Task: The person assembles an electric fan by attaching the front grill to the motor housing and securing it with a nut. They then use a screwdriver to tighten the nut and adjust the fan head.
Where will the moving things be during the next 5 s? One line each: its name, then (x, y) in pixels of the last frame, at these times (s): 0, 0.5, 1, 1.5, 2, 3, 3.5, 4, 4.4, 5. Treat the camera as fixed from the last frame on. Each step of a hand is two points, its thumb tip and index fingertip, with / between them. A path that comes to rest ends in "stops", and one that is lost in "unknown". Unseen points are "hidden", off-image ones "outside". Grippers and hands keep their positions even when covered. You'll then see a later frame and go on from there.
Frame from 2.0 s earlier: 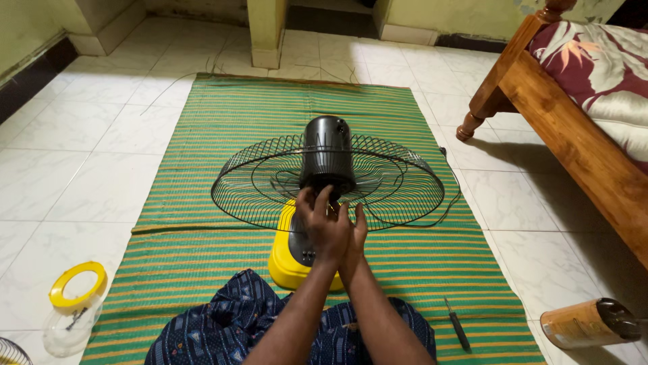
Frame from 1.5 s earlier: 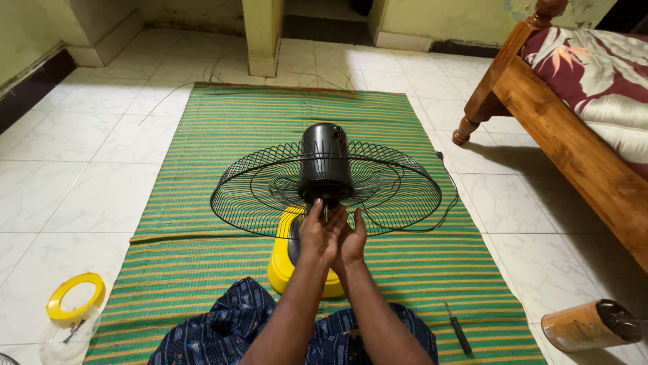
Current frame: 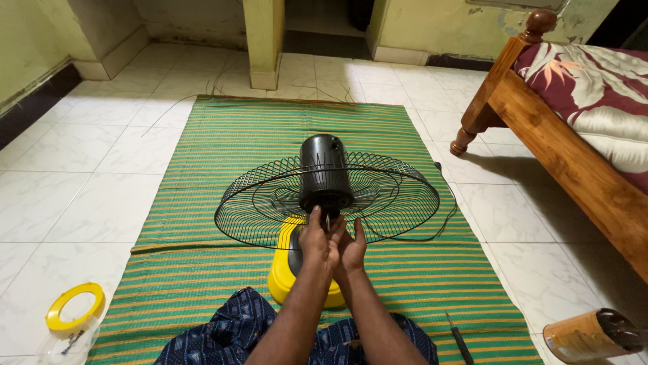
left hand: (315, 209)/(320, 214) (316, 209)/(321, 212) (322, 204)/(315, 211) (338, 208)/(314, 204) (329, 202)/(317, 208) (315, 209)/(321, 212) (317, 217)/(317, 215) stops
right hand: (360, 218)/(335, 215) (360, 219)/(333, 216) (359, 220)/(328, 215) (358, 219)/(327, 212) (358, 217)/(329, 214) (346, 205)/(329, 207) stops

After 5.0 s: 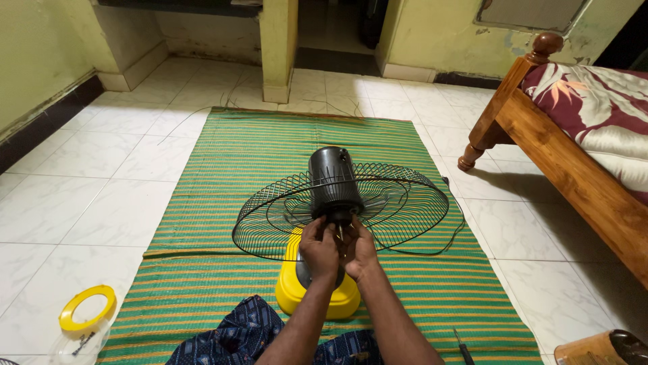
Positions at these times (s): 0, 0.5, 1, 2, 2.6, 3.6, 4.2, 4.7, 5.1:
left hand: (328, 224)/(323, 217) (327, 225)/(324, 218) (327, 224)/(323, 219) (330, 221)/(328, 221) (329, 221)/(326, 218) (330, 218)/(343, 228) (337, 221)/(337, 228) (337, 222)/(338, 231) (337, 224)/(324, 220)
right hand: (356, 217)/(342, 221) (356, 216)/(342, 220) (355, 217)/(342, 221) (357, 216)/(339, 225) (354, 214)/(337, 220) (353, 215)/(349, 233) (346, 217)/(345, 233) (341, 217)/(343, 236) (342, 216)/(341, 231)

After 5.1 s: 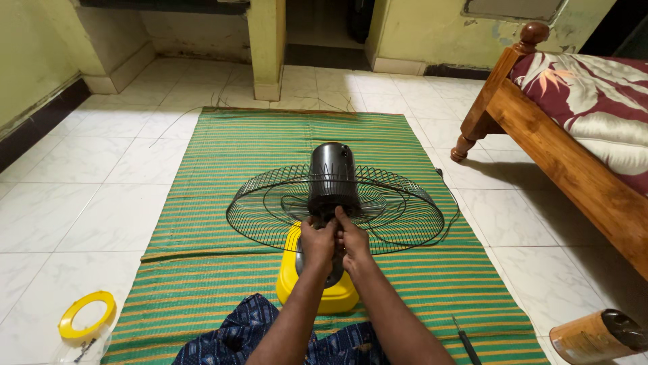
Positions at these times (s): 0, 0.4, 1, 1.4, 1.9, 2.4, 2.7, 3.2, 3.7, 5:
black plastic lock nut: (327, 215) (328, 216) (332, 213) (337, 212) stops
left hand: (335, 218)/(321, 215) (335, 221)/(327, 214) (337, 218)/(333, 222) (328, 211)/(332, 220) (328, 210)/(333, 209) stops
right hand: (339, 209)/(339, 224) (343, 207)/(343, 228) (347, 202)/(336, 216) (348, 202)/(334, 217) (348, 205)/(334, 212) (332, 220)/(355, 212) (327, 217)/(352, 213) (331, 214)/(353, 212) (344, 210)/(348, 212) (351, 209)/(344, 219)

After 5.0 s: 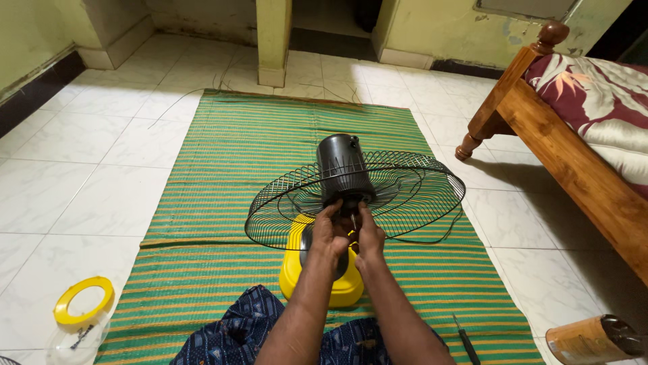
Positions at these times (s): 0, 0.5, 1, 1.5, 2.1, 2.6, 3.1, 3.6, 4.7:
left hand: (338, 201)/(345, 202) (341, 201)/(346, 201) (339, 202)/(347, 204) (341, 206)/(348, 212) (344, 201)/(345, 207) (336, 209)/(343, 208) (346, 205)/(347, 211) (335, 207)/(349, 206) (352, 222)/(353, 221)
right hand: (363, 206)/(355, 215) (355, 208)/(358, 213) (353, 211)/(350, 216) (357, 208)/(350, 217) (351, 211)/(346, 220) (349, 213)/(344, 222) (349, 214)/(345, 221) (344, 215)/(342, 226) (349, 199)/(361, 201)

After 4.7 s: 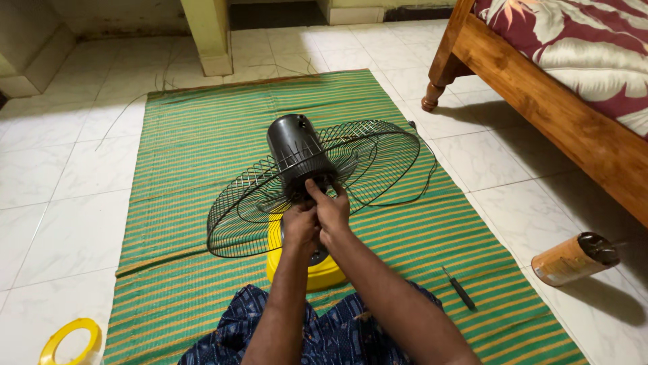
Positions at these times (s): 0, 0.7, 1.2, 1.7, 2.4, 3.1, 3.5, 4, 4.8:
black wire fan grill: (314, 188) (312, 188) (308, 182) (298, 183) (296, 174) (310, 177) (310, 180) stops
left hand: (320, 205)/(321, 203) (302, 197)/(316, 202) (298, 184)/(311, 205) (293, 186)/(308, 196) (298, 184)/(310, 199) (296, 185)/(312, 188) (296, 184)/(311, 181) (299, 184)/(311, 182) (295, 186)/(316, 179)
right hand: (309, 184)/(325, 181) (315, 184)/(329, 184) (324, 176)/(334, 180) (353, 138)/(375, 115) (351, 119)/(359, 112) (329, 189)/(338, 178) (306, 198)/(322, 188) (311, 199)/(325, 186) (314, 202)/(323, 183)

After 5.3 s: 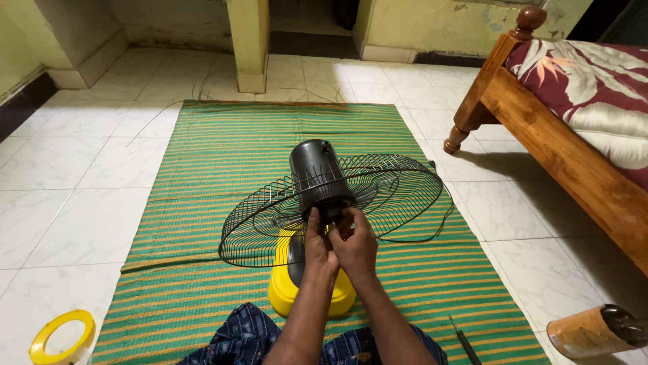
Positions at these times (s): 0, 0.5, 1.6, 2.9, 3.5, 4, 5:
right hand: (332, 225)/(347, 211) (317, 224)/(346, 207) (329, 214)/(346, 214) (339, 209)/(339, 223) (325, 220)/(346, 219) (338, 207)/(338, 215) (336, 210)/(342, 217)

